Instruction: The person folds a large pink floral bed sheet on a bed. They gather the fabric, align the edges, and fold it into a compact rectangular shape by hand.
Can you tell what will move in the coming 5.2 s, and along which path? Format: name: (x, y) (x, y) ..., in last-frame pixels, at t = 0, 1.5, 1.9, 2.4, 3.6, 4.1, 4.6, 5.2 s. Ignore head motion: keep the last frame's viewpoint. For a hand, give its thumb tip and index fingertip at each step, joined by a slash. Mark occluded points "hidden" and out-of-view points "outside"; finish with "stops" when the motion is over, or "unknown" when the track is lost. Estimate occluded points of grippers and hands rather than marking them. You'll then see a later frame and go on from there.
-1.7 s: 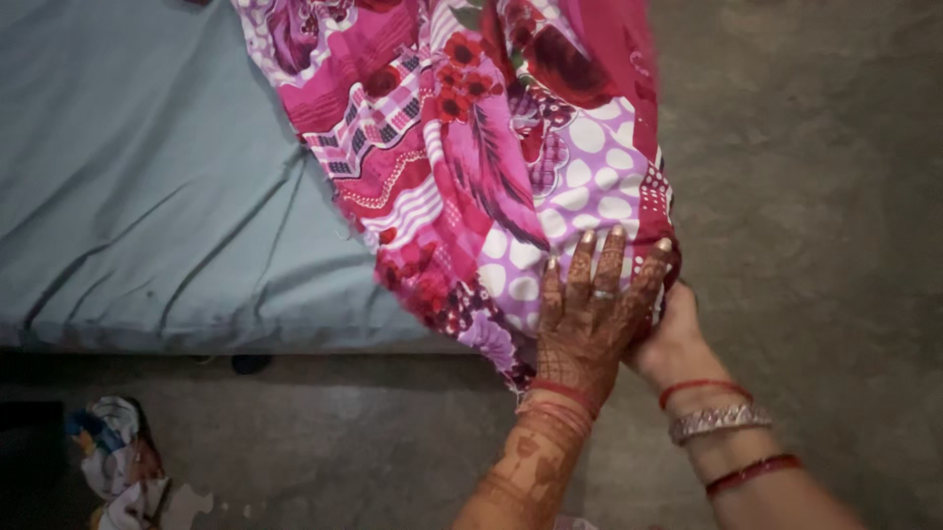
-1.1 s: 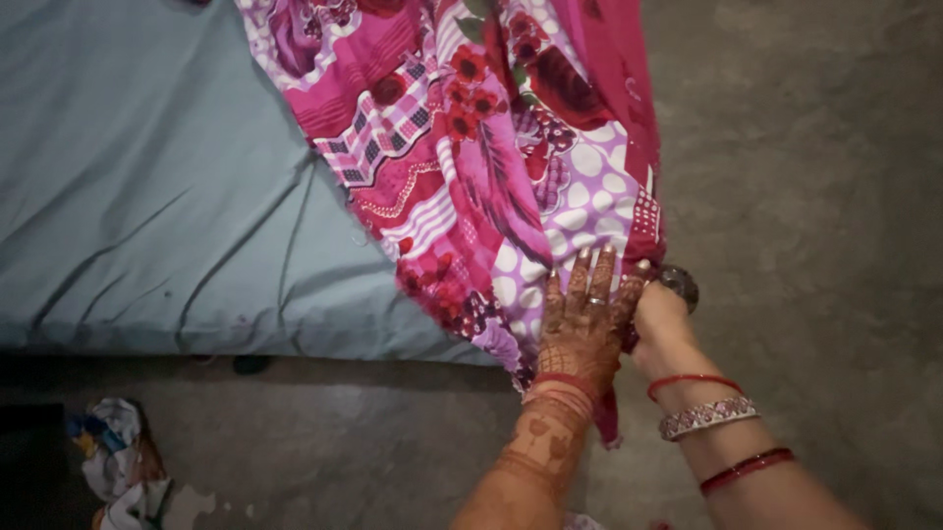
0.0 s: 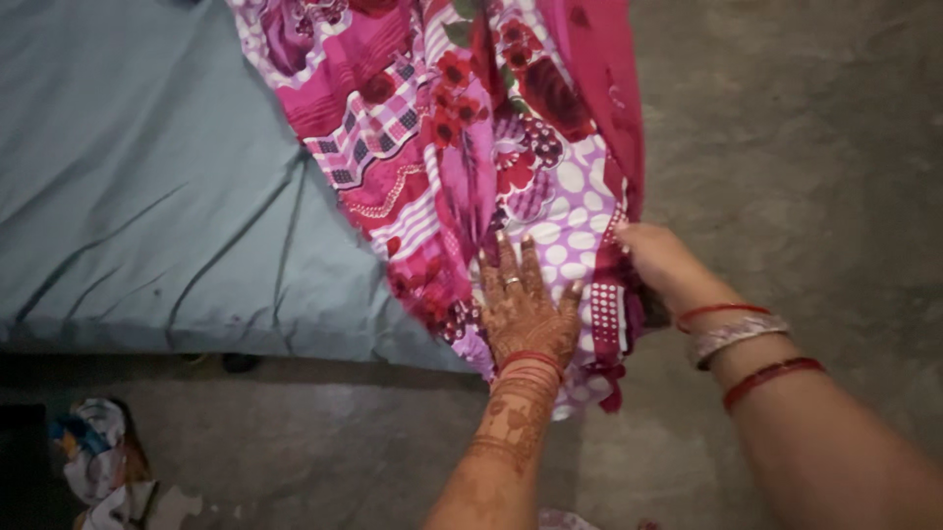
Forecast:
pink floral bed sheet: (479, 162) (407, 69) (404, 48) (399, 68) outside outside outside outside
left hand: (578, 282)/(522, 236) (333, 189)/(295, 167) (317, 173)/(289, 171) (300, 141)/(305, 155) (146, 93)/(198, 107) (108, 22)/(156, 6) outside outside
right hand: (619, 226)/(603, 240) (352, 158)/(350, 149) (321, 136)/(318, 125) (285, 137)/(274, 118) (47, 98)/(63, 69) (34, 65)/(45, 35) outside outside

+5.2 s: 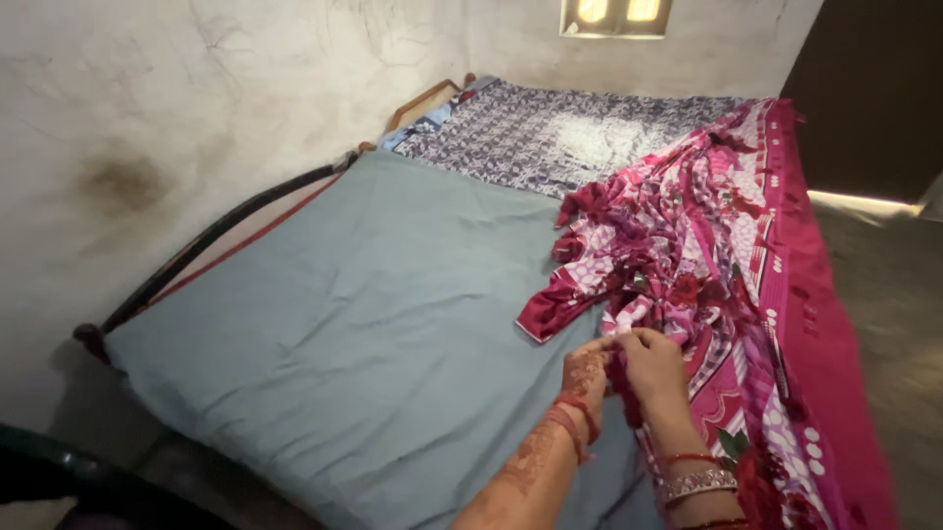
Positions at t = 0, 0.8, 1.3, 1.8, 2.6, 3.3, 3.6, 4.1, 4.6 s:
pink floral bed sheet: (690, 280) (656, 269) (665, 272) (667, 280) (668, 270) (627, 276) (614, 277) (640, 273) (595, 271)
left hand: (605, 347)/(620, 339) (598, 322)/(607, 333) (588, 307)/(609, 310) (589, 322)/(594, 328) (564, 267)/(575, 278) (516, 292)/(517, 240) (486, 245)/(521, 249) (526, 268)/(536, 273) (517, 252)/(519, 251)
right hand: (625, 334)/(618, 340) (607, 322)/(601, 340) (592, 323)/(594, 317) (598, 312)/(591, 335) (559, 276)/(573, 300) (543, 243)/(537, 258) (507, 242)/(498, 251) (529, 252)/(524, 265) (587, 227)/(583, 241)

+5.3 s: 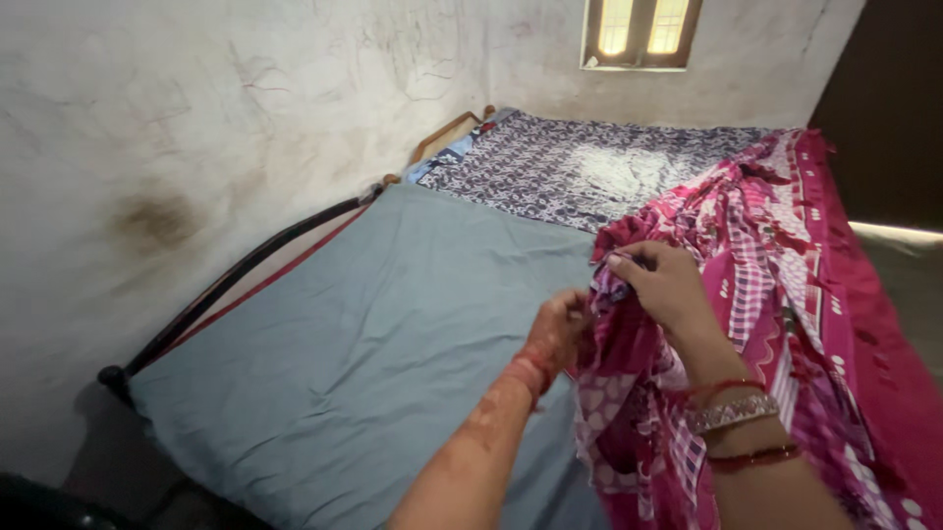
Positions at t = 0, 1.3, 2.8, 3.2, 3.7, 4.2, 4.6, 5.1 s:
pink floral bed sheet: (729, 302) (661, 292) (583, 310) (661, 309) (629, 334) (693, 316) (601, 339) (556, 328)
left hand: (595, 316)/(600, 307) (534, 335)/(539, 320) (532, 317)/(532, 314) (588, 296)/(587, 290) (546, 312)/(547, 313) (585, 275)/(583, 255) (518, 298)/(508, 304) (500, 220)/(505, 220)
right hand: (611, 260)/(612, 258) (545, 262)/(535, 274) (585, 256)/(574, 257) (584, 324)/(577, 289) (645, 287)/(640, 263) (601, 296)/(604, 262) (624, 259)/(618, 249) (560, 280)/(565, 239)

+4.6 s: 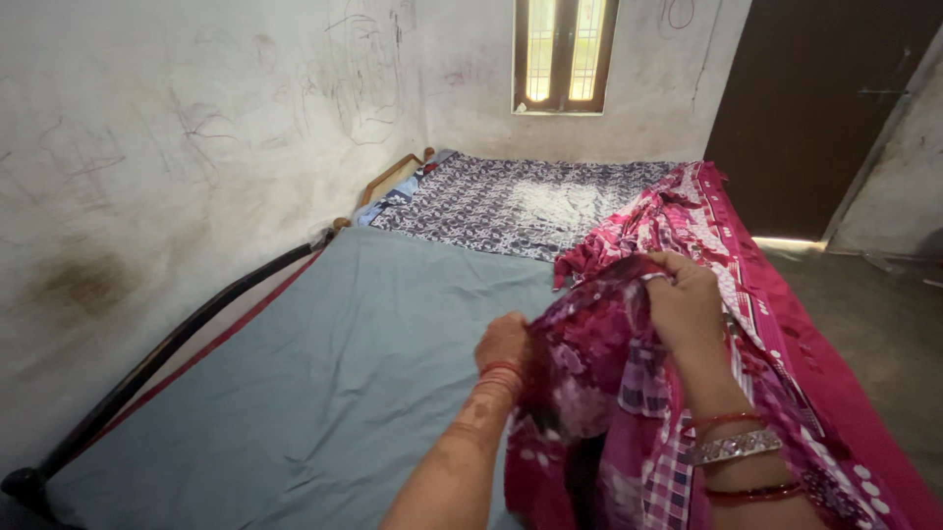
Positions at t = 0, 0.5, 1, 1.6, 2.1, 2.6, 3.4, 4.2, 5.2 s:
pink floral bed sheet: (626, 353) (583, 347) (550, 347) (592, 339) (611, 333) (621, 310) (647, 290) (620, 296) (526, 304)
left hand: (534, 324)/(522, 330) (515, 248)/(517, 248) (486, 304)/(484, 298) (493, 283)/(504, 273) (482, 327)/(479, 335) (528, 290)/(525, 297) (490, 289)/(498, 279) (462, 263)/(466, 258) (300, 267)/(318, 265)
right hand: (647, 273)/(637, 265) (584, 299)/(581, 262) (552, 261)/(547, 253) (512, 304)/(513, 293) (556, 331)/(555, 319) (526, 327)/(523, 312) (558, 293)/(560, 288) (499, 295)/(499, 283) (395, 265)/(405, 263)

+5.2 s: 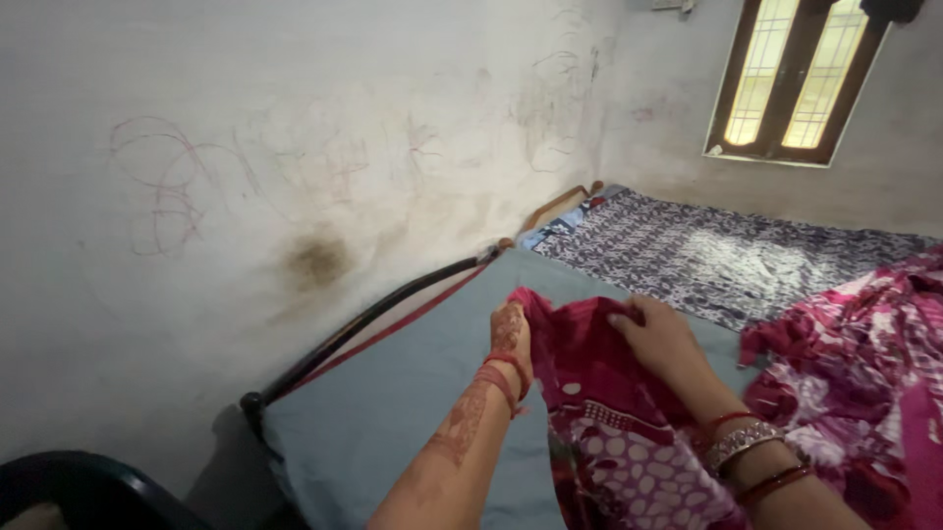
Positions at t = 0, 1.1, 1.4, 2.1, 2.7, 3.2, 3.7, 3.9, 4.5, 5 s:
pink floral bed sheet: (781, 405) (398, 350) (394, 343) (375, 338) (311, 333) (286, 341) (291, 357) (296, 361) (328, 363) (357, 379)
left hand: (515, 300)/(529, 300) (319, 268)/(328, 269) (310, 281)/(318, 279) (272, 285)/(284, 282) (207, 290)/(223, 284) (193, 289)/(201, 286) (229, 295)/(236, 279) (251, 296)/(256, 278) (324, 307)/(321, 298) (332, 320)/(324, 304)
right hand: (618, 320)/(624, 319) (353, 229)/(371, 239) (348, 234)/(367, 243) (319, 219)/(334, 229) (254, 224)/(271, 231) (247, 260)/(260, 254) (244, 308)/(258, 306) (248, 301)/(256, 302) (259, 267)/(265, 270) (350, 283)/(356, 277)

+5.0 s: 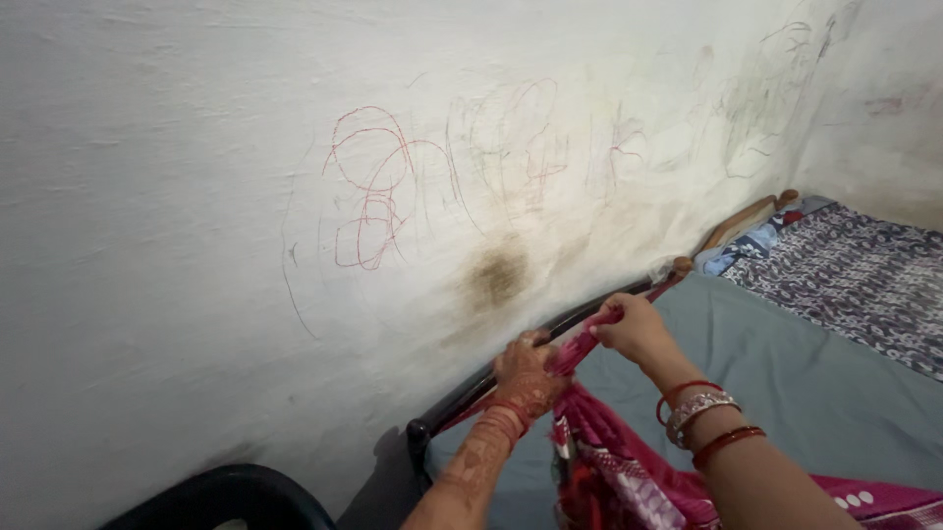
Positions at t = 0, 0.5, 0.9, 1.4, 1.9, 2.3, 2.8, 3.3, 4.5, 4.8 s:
pink floral bed sheet: (611, 471) (631, 462) (627, 468) (636, 468) (656, 483) (677, 486) (675, 488) (673, 500) (690, 505) (690, 502)
left hand: (575, 381)/(561, 355) (586, 327)/(576, 333) (577, 316)/(560, 332) (592, 340)/(591, 344) (610, 367)/(601, 358) (632, 378)/(636, 363) (615, 350)/(608, 354) (586, 341)/(588, 333) (623, 366)/(625, 364) (631, 351)/(619, 350)
right hand: (594, 330)/(602, 324) (586, 328)/(587, 349) (587, 359)/(580, 350) (602, 341)/(593, 327) (603, 333)/(611, 338) (630, 340)/(633, 334) (625, 333)/(619, 330) (611, 396)/(597, 390) (631, 358)/(625, 363) (638, 340)/(636, 345)

